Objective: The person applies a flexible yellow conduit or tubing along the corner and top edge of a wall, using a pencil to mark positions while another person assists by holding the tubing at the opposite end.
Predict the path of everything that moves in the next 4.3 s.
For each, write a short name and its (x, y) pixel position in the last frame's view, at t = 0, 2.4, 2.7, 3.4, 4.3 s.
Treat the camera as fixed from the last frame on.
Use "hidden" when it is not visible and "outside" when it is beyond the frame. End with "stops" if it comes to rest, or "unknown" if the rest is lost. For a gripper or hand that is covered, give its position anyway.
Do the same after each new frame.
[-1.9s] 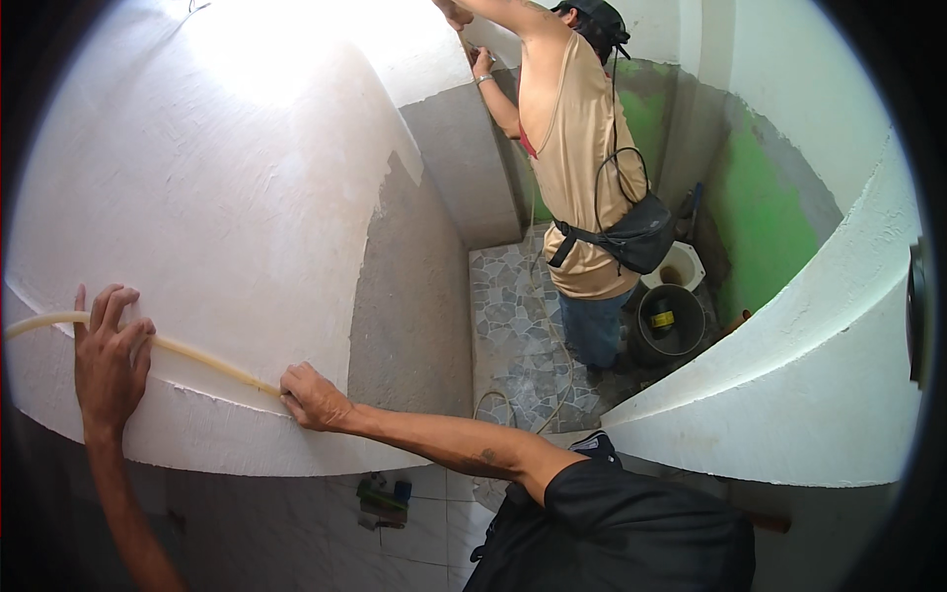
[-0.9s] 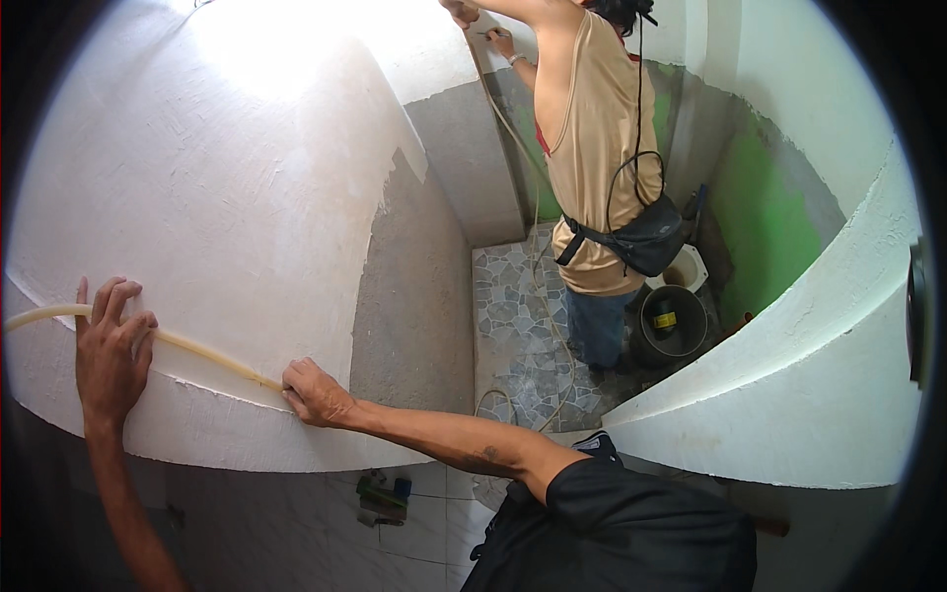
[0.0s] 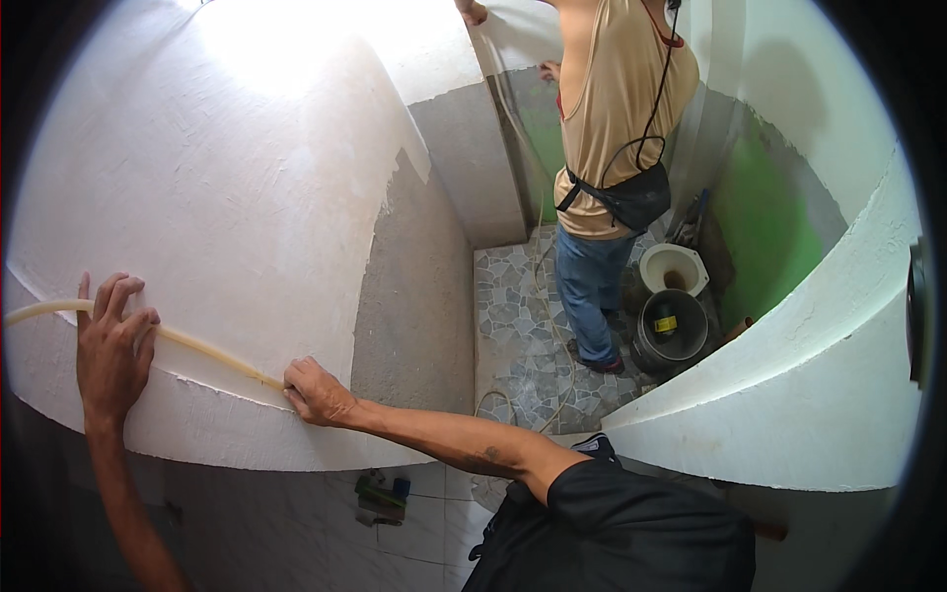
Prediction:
yellow flexible tubing: (225, 358) (239, 342) (234, 334) (251, 356) (231, 357)

